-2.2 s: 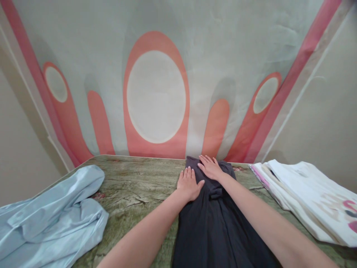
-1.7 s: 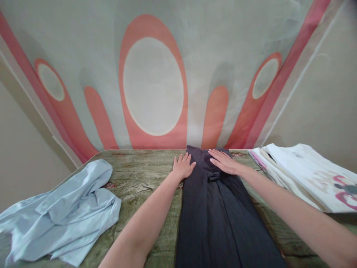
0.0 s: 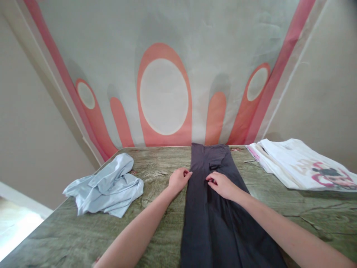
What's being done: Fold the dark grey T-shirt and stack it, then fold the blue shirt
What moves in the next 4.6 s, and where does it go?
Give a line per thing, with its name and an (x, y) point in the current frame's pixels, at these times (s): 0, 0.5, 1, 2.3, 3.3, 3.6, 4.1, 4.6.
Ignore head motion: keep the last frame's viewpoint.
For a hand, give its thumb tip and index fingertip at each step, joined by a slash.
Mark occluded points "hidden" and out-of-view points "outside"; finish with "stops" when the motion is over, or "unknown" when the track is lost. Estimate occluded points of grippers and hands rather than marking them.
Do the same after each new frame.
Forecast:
left hand: (191, 174)/(189, 176) (188, 175)/(189, 177) (189, 174)/(189, 173) (197, 182)/(198, 186) (199, 180)/(201, 181) (198, 180)/(200, 181) (190, 175)/(190, 177) (190, 175)/(190, 177)

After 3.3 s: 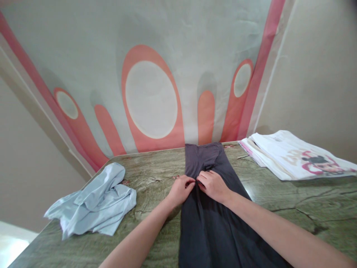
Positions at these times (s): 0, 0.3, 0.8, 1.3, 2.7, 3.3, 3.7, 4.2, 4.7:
left hand: (194, 183)/(196, 183) (193, 183)/(195, 184) (185, 179)/(185, 180) (185, 179)/(185, 180) (193, 182)/(195, 179) (194, 184)/(197, 180) (192, 182)/(192, 182) (199, 185)/(198, 183) (198, 192)/(197, 193)
right hand: (200, 182)/(200, 182) (200, 182)/(199, 183) (202, 182)/(202, 185) (200, 183)/(200, 185) (206, 186)/(205, 187) (202, 171)/(204, 173) (203, 170)/(205, 172) (210, 164)/(206, 165) (212, 165)/(208, 165)

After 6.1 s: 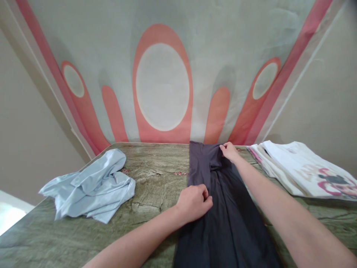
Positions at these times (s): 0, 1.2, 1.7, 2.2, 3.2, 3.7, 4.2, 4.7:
dark grey T-shirt: (218, 199) (217, 201) (215, 192) (216, 197) (222, 203) stops
left hand: (209, 199)/(206, 200) (193, 171)/(197, 170) (201, 160)/(202, 154) (197, 164)/(199, 158) (196, 175)/(197, 167) (199, 197)/(201, 183) (202, 218)/(202, 184) (195, 204)/(198, 185)
right hand: (220, 147)/(221, 149) (222, 161)/(223, 158) (207, 213)/(202, 199) (219, 230)/(213, 229) outside (220, 181)/(215, 178) (212, 166)/(212, 162) (216, 179)/(214, 178)

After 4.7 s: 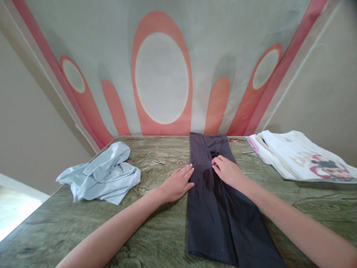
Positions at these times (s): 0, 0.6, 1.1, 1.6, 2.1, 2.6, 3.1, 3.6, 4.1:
left hand: (195, 187)/(197, 172) (191, 189)/(188, 186) (191, 187)/(190, 189) (192, 209)/(191, 191) (192, 191)/(196, 182) (184, 184)/(190, 177) (184, 185)/(190, 181) (192, 195)/(197, 181) (194, 191)/(200, 186)
right hand: (214, 166)/(212, 165) (207, 183)/(203, 183) (205, 185)/(201, 183) (206, 186)/(202, 183) (205, 203)/(198, 200) (196, 197)/(190, 198) (193, 199)/(188, 192) (208, 185)/(204, 178) (222, 182)/(216, 173)

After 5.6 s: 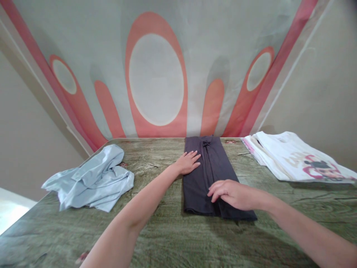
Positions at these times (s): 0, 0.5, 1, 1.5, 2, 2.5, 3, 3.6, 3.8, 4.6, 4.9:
left hand: (200, 164)/(201, 156) (202, 196)/(205, 180) unknown
right hand: (221, 194)/(211, 203) (217, 183)/(209, 189) (208, 185)/(204, 185) (208, 184)/(208, 185) (213, 188)/(209, 189) (215, 195)/(213, 197) (211, 176)/(203, 166) (214, 175)/(206, 170) (213, 175)/(205, 170) (214, 170)/(205, 168) (207, 146)/(204, 147)

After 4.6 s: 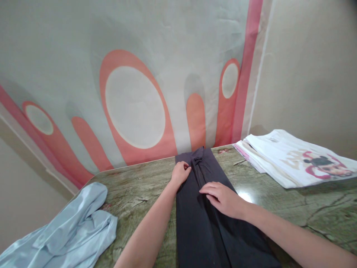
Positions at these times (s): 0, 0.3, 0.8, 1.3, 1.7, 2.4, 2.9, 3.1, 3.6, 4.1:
left hand: (189, 168)/(189, 168) (186, 167)/(185, 165) (184, 166)/(183, 167) (184, 165)/(183, 166) (181, 164)/(179, 165) (175, 171)/(172, 175) (180, 173)/(175, 178) (178, 179)/(175, 180) (174, 183)/(176, 185) (171, 185)/(173, 188)
right hand: (210, 194)/(200, 194) (199, 164)/(197, 164) (194, 163)/(195, 166) (194, 165)/(195, 168) (196, 165)/(196, 168) (196, 166)/(197, 168) (196, 166)/(196, 169) (198, 169)/(197, 170) (195, 177)/(198, 179) (198, 178)/(198, 179)

